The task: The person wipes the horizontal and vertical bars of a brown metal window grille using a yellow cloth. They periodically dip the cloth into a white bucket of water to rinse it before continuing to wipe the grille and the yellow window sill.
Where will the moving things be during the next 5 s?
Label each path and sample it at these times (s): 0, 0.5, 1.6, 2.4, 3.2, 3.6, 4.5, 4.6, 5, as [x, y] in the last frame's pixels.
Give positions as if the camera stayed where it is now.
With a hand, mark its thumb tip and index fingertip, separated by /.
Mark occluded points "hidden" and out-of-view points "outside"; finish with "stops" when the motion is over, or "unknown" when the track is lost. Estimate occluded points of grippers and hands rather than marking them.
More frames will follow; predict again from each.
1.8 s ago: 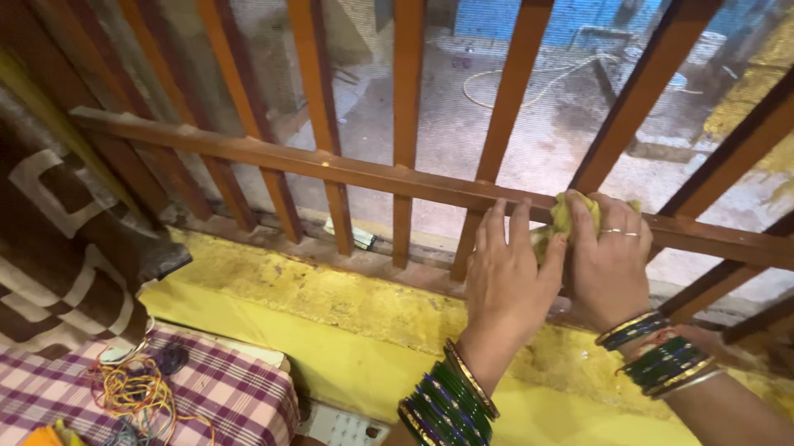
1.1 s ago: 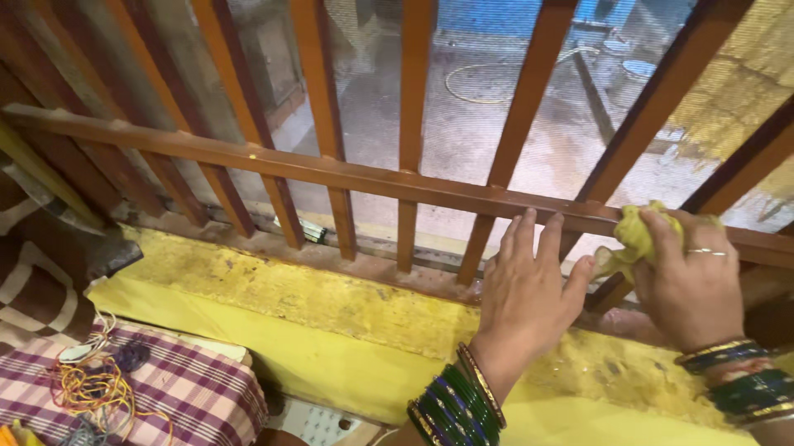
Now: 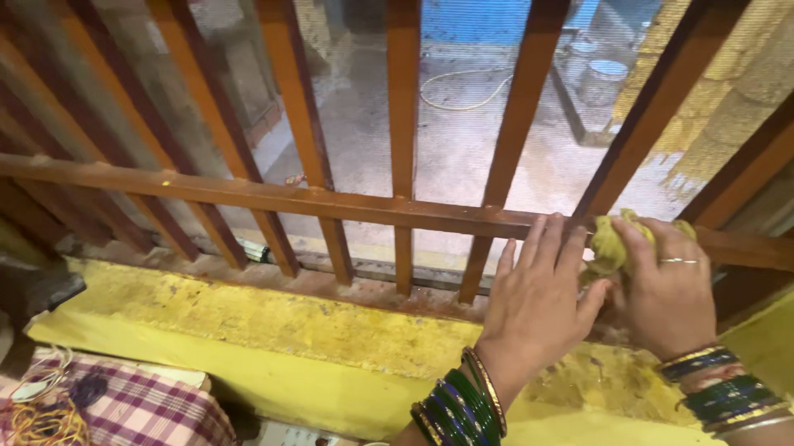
yellow cloth: [617, 243] [719, 236] [741, 200] outside [772, 130] [780, 105] [689, 60] [673, 94] [620, 190]
left hand: [605, 286]/[575, 226] [678, 283]/[653, 216] [706, 260]/[665, 190] [779, 211]/[741, 129] [758, 224]/[728, 145] [755, 209]/[722, 128] [682, 181]/[621, 94] [674, 192]/[617, 105] [634, 225]/[592, 152]
right hand: [611, 273]/[620, 219] [682, 257]/[713, 218] [733, 222]/[758, 185] [792, 122]/outside [751, 168]/[764, 126] [742, 148]/[773, 102] [683, 98]/[695, 53] [650, 135]/[660, 92] [595, 227]/[588, 199]

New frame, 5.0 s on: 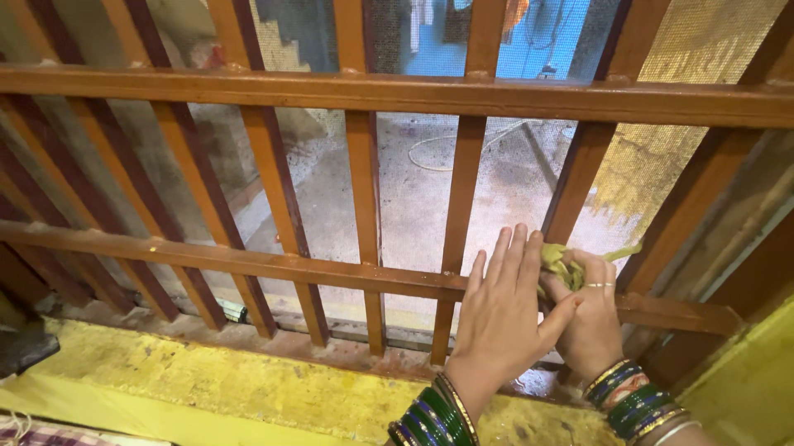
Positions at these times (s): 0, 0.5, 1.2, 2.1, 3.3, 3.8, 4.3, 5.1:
yellow cloth: [564, 264] [572, 174] [533, 255] [473, 270] [481, 168] [470, 264] [550, 100] [536, 102]
left hand: [571, 301]/[532, 233] [589, 277]/[543, 204] [515, 295]/[471, 235] [455, 301]/[420, 242] [489, 244]/[446, 174] [470, 316]/[440, 262] [524, 228]/[484, 121] [528, 168]/[493, 68]
right hand: [545, 298]/[537, 271] [564, 210]/[569, 172] [540, 286]/[534, 253] [475, 306]/[453, 267] [489, 201]/[480, 167] [476, 288]/[457, 257] [518, 156]/[538, 98] [490, 152]/[511, 93]

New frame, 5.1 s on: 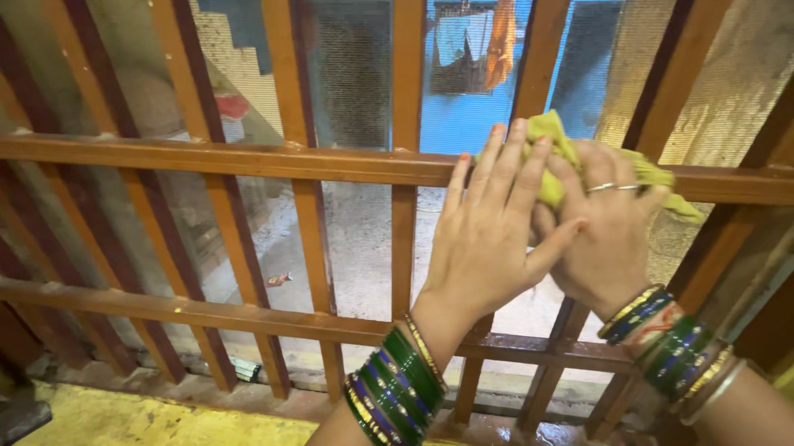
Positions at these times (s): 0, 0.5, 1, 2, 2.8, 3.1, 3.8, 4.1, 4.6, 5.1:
yellow cloth: [573, 164] [701, 162] outside outside outside outside [783, 94] outside outside outside
left hand: [578, 225]/[542, 138] [708, 236]/[676, 147] outside/[764, 153] outside/[768, 132] outside/[777, 117] outside/[772, 70] outside/[746, 73] outside/[774, 23] outside outside
right hand: [531, 207]/[548, 155] [682, 196]/[695, 164] outside [777, 187]/outside [791, 152]/outside outside [747, 148]/[749, 103] outside [774, 129]/outside outside

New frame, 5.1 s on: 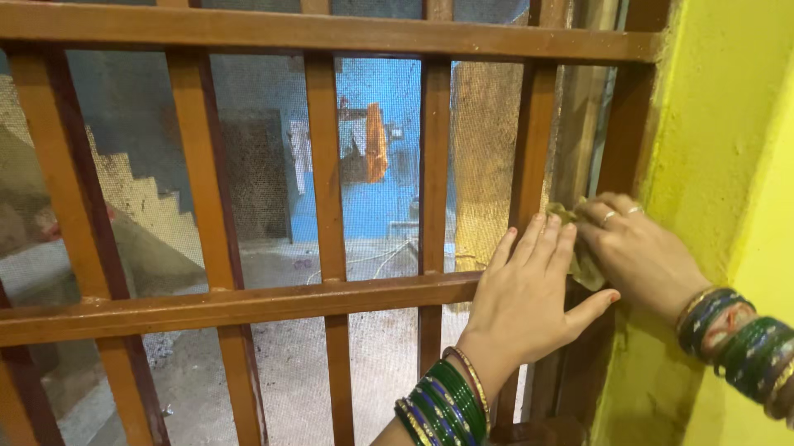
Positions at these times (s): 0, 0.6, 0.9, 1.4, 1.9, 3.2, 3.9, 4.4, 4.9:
yellow cloth: [573, 235] [567, 184] [569, 196] [578, 48] [499, 48] [538, 71] [326, 76] [264, 67] [371, 58]
left hand: [614, 294]/[563, 220] [612, 267]/[560, 194] [598, 244]/[548, 166] [574, 154]/[526, 62] [504, 131]/[456, 37] [478, 157]/[437, 69] [312, 157]/[244, 66] [257, 153]/[174, 66] [282, 146]/[192, 61]
right hand: [607, 256]/[578, 214] [606, 229]/[581, 190] [607, 226]/[572, 180] [595, 66]/[597, 29] [466, 95]/[471, 43] [518, 110]/[534, 71] [308, 133]/[291, 73] [265, 118]/[235, 64] [392, 84]/[382, 49]

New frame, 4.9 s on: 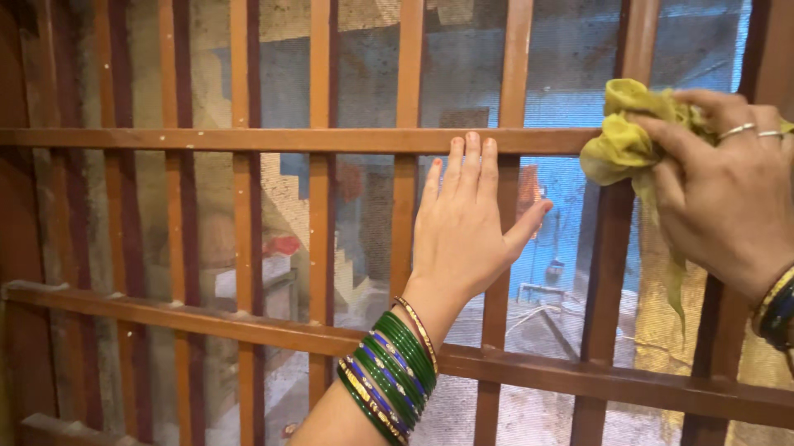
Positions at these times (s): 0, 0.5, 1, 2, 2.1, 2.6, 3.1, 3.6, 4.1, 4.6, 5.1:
yellow cloth: [639, 134] [599, 139] [592, 245] [566, 283] [572, 285] [574, 286] [574, 300] [584, 309] [596, 267] [557, 299] [564, 273]
left hand: [546, 208]/[483, 138] [620, 205]/[611, 116] [583, 232]/[567, 199] [546, 254]/[551, 231] [553, 268]/[554, 240] [593, 337]/[553, 224] [559, 297]/[552, 255] [573, 310]/[557, 265] [589, 354]/[565, 355] [514, 247]/[547, 276] [514, 222]/[556, 252]
right hand: [663, 157]/[653, 126] [624, 170]/[619, 141] [594, 216]/[590, 195] [571, 305]/[552, 286] [585, 272]/[560, 275] [599, 251]/[584, 240] [608, 274]/[582, 260] [587, 301]/[576, 277] [615, 250]/[604, 228] [567, 302]/[565, 273] [576, 302]/[548, 253]

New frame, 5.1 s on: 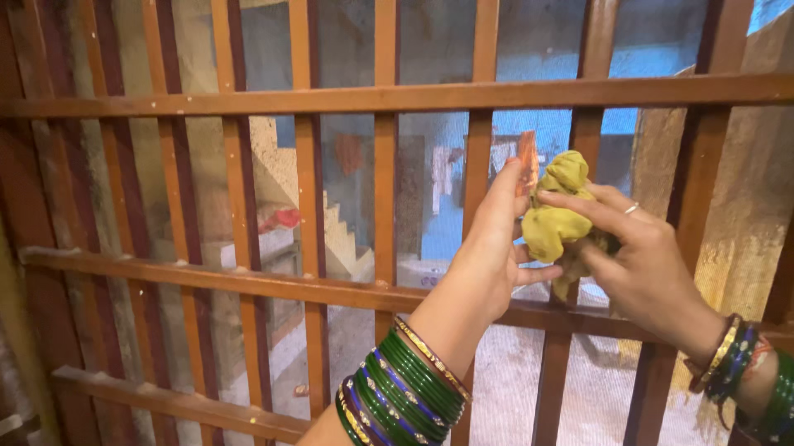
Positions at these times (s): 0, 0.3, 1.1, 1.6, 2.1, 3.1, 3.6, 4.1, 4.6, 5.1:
yellow cloth: [561, 213] [653, 112] [562, 71] [488, 75] [571, 83] [506, 85] [461, 87] [444, 89] [474, 85] [471, 88]
left hand: [509, 164]/[555, 195] [560, 134]/[532, 132] [561, 145]/[507, 52] [521, 148]/[474, 62] [538, 163]/[496, 80] [487, 169]/[431, 86] [461, 176]/[407, 93] [451, 180]/[405, 94] unknown
right hand: [572, 242]/[544, 193] [664, 149]/[648, 88] [503, 126]/[538, 58] [466, 120]/[470, 56] [559, 121]/[590, 72] [488, 149]/[468, 81] [442, 126]/[421, 82] [418, 136]/[416, 97] [466, 124]/[464, 88] [473, 140]/[463, 105]

